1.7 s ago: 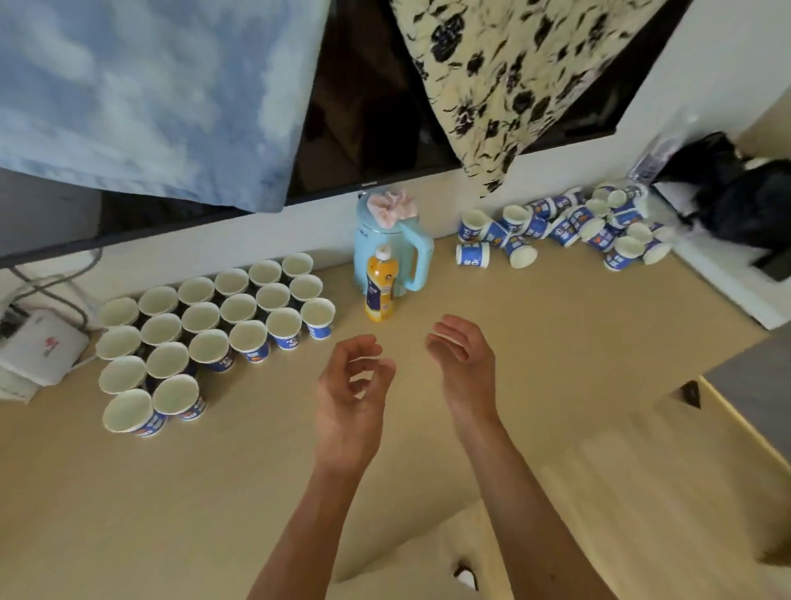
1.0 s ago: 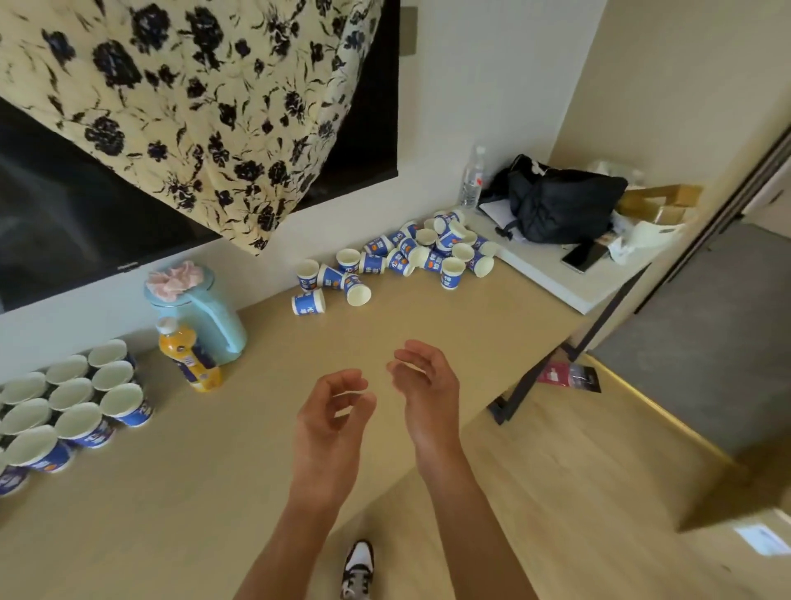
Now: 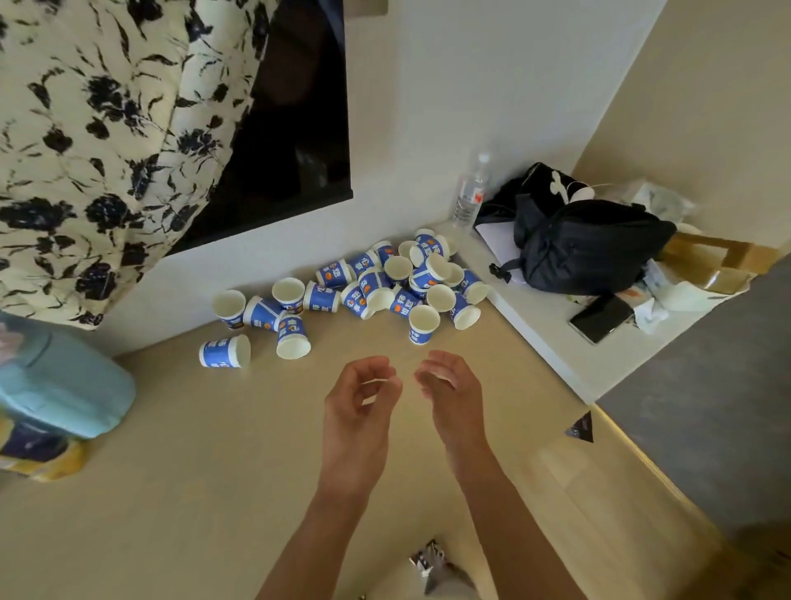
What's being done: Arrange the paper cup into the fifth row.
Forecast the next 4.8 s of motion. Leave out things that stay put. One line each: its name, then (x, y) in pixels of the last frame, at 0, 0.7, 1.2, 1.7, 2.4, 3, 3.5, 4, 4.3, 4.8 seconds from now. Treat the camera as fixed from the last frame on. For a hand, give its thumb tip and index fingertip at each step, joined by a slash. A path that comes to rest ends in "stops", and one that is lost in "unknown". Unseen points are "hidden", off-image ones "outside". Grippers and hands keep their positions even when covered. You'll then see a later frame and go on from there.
blue and white paper cup: (423, 324) (423, 324) (419, 325) (430, 327) (425, 345) (424, 347) (423, 336) (398, 353) (357, 399) outside
blue and white paper cup: (429, 272) (429, 272) (429, 272) (429, 272) (429, 272) (427, 272) (437, 286) (398, 328) (352, 360) (239, 514)
left hand: (393, 382)/(390, 368) (438, 324)/(431, 319) (437, 329)/(428, 327) (451, 348)/(404, 325) (450, 347)/(422, 335) (448, 350)/(423, 337) (452, 331)/(425, 330) (417, 347)/(400, 333) (378, 395)/(359, 373) outside
right hand: (418, 374)/(423, 357) (429, 350)/(431, 322) (435, 338)/(431, 332) (450, 320)/(451, 320) (445, 331)/(447, 303) (432, 296)/(432, 281) (450, 279)/(449, 273) (412, 318)/(407, 286) (367, 365)/(341, 313) (247, 568)/(208, 511)

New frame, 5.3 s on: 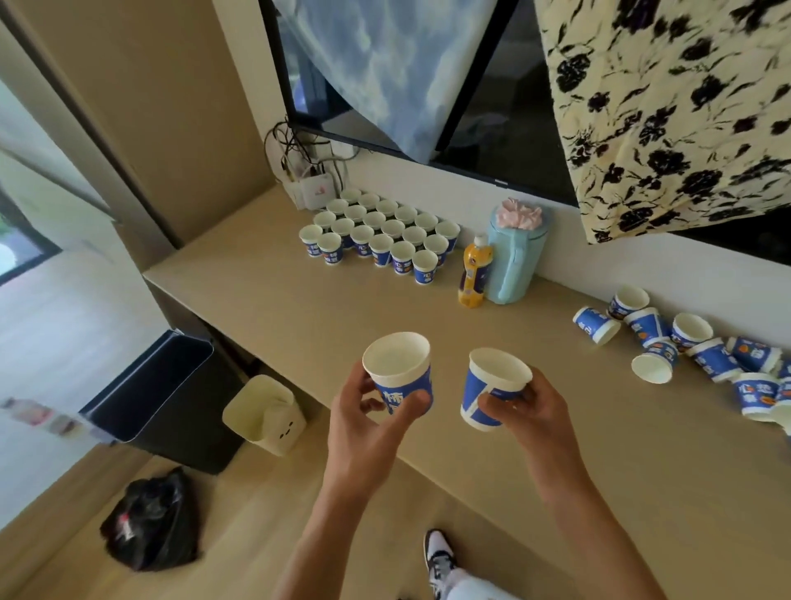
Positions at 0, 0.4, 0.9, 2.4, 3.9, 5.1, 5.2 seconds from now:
blue and white paper cup: (400, 372) (337, 296) (322, 249) (291, 239) (363, 262) (371, 264) (371, 264)
blue and white paper cup: (492, 388) (419, 296) (377, 250) (348, 252) stops
left hand: (422, 393)/(400, 355) (350, 311)/(334, 285) (330, 254)/(324, 248) (292, 243)/(295, 240) (325, 275)/(326, 253) (325, 263)/(326, 252) (329, 260)/(332, 250)
right hand: (484, 405)/(490, 367) (415, 313)/(423, 293) (369, 270)/(386, 256) (343, 267)/(367, 261) (350, 266)/(372, 260) (367, 275)/(394, 272) (369, 272)/(394, 268)

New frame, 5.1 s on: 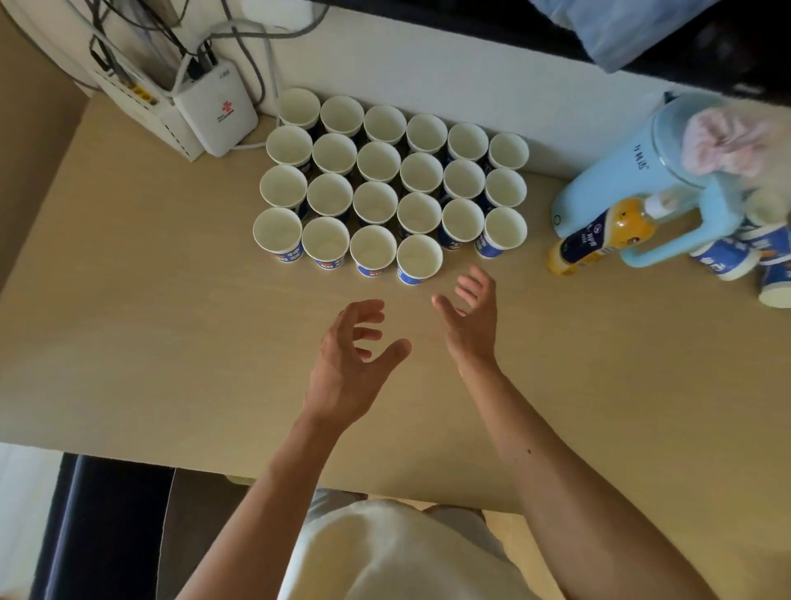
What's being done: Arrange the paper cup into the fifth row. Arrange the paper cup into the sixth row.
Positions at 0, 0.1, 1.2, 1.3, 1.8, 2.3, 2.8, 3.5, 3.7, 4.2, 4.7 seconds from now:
blue and white paper cup: (726, 256) (726, 256) (726, 256) (726, 256) (726, 256) (728, 256) (787, 324) outside outside outside (722, 364)
blue and white paper cup: (776, 285) (776, 285) (776, 285) (776, 285) (776, 285) (776, 285) (776, 285) (776, 285) (784, 281) (755, 311) (776, 346)
left hand: (406, 340)/(384, 306) (421, 337)/(403, 304) outside outside outside outside outside outside outside outside (774, 394)/(747, 356)
right hand: (434, 294)/(470, 271) (452, 299)/(487, 276) (738, 379)/(749, 368) (747, 376)/(758, 368) (747, 290)/(754, 281) (735, 272)/(731, 263) outside outside outside (770, 333)/(756, 294) (769, 364)/(765, 338)

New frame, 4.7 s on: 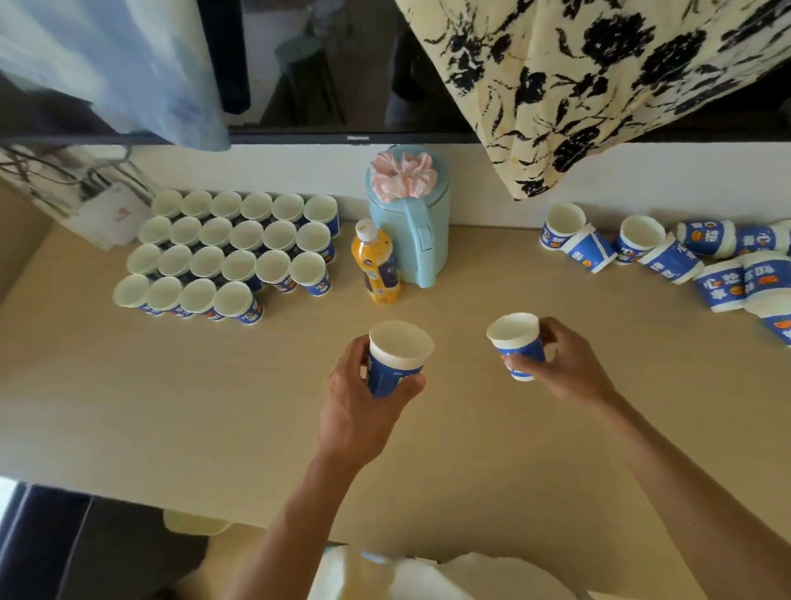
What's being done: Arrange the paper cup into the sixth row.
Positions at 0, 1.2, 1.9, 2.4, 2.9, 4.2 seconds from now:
blue and white paper cup: (397, 358) (158, 345) (159, 349) (163, 349) (218, 336) (308, 305)
blue and white paper cup: (518, 345) (275, 309) stops
left hand: (419, 380)/(395, 346) (190, 366)/(169, 333) (193, 372)/(167, 338) (192, 368)/(177, 340) (230, 356)/(218, 328) (217, 374)/(209, 343)
right hand: (509, 363)/(522, 340) (267, 329)/(289, 305) (273, 323)/(293, 299) (285, 332)/(311, 305) (237, 337)/(241, 322) (305, 325)/(330, 296)

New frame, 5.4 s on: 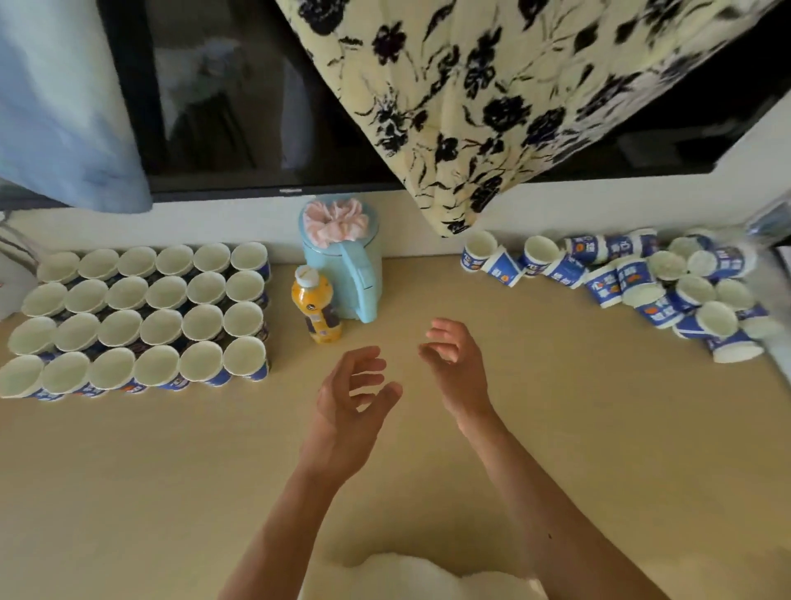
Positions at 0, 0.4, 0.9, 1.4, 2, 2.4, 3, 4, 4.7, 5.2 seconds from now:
blue and white paper cup: (477, 250) (477, 250) (475, 255) (471, 322) (441, 348) (436, 372) (386, 406) outside outside outside
blue and white paper cup: (503, 266) (503, 266) (503, 266) (503, 266) (488, 301) (476, 324) (443, 353) (247, 519) (170, 431) (149, 433)
left hand: (396, 384)/(384, 356) (454, 359)/(445, 332) (443, 353)/(438, 328) (468, 358)/(439, 317) (468, 355)/(446, 330) (465, 384)/(436, 354) (418, 435)/(383, 391) outside outside outside
right hand: (419, 348)/(430, 325) (462, 289)/(471, 272) (466, 288)/(471, 267) (503, 317)/(493, 309) (496, 311)/(499, 274) (483, 339)/(490, 311) (441, 383)/(451, 342) outside (14, 528)/(59, 453) outside/(20, 437)

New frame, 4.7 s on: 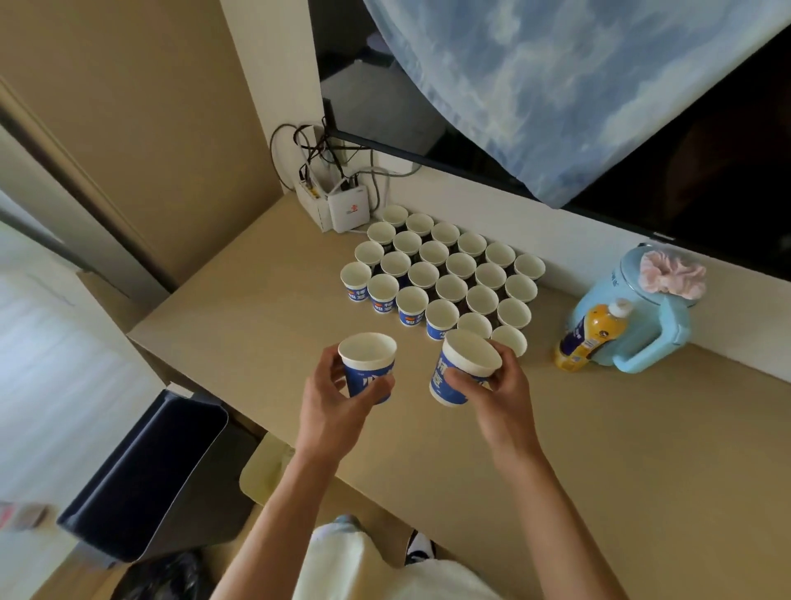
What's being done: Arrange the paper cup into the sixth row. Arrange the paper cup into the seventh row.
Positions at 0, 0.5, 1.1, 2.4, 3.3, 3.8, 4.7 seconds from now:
blue and white paper cup: (367, 365) (333, 310) (336, 312) (342, 302) stops
blue and white paper cup: (462, 367) (397, 322) (348, 299) (364, 316) (359, 305) (359, 302) (356, 289)
left hand: (389, 381)/(364, 349) (351, 326)/(332, 303) (343, 333)/(334, 304) (346, 329)/(323, 298) (303, 302)/(296, 285) (311, 311)/(308, 297) (420, 329)/(425, 321)
right hand: (448, 375)/(468, 344) (394, 340)/(421, 319) (359, 327)/(394, 314) (377, 350)/(409, 340) (358, 331)/(382, 315) (364, 329)/(388, 316) (469, 364)/(501, 353)

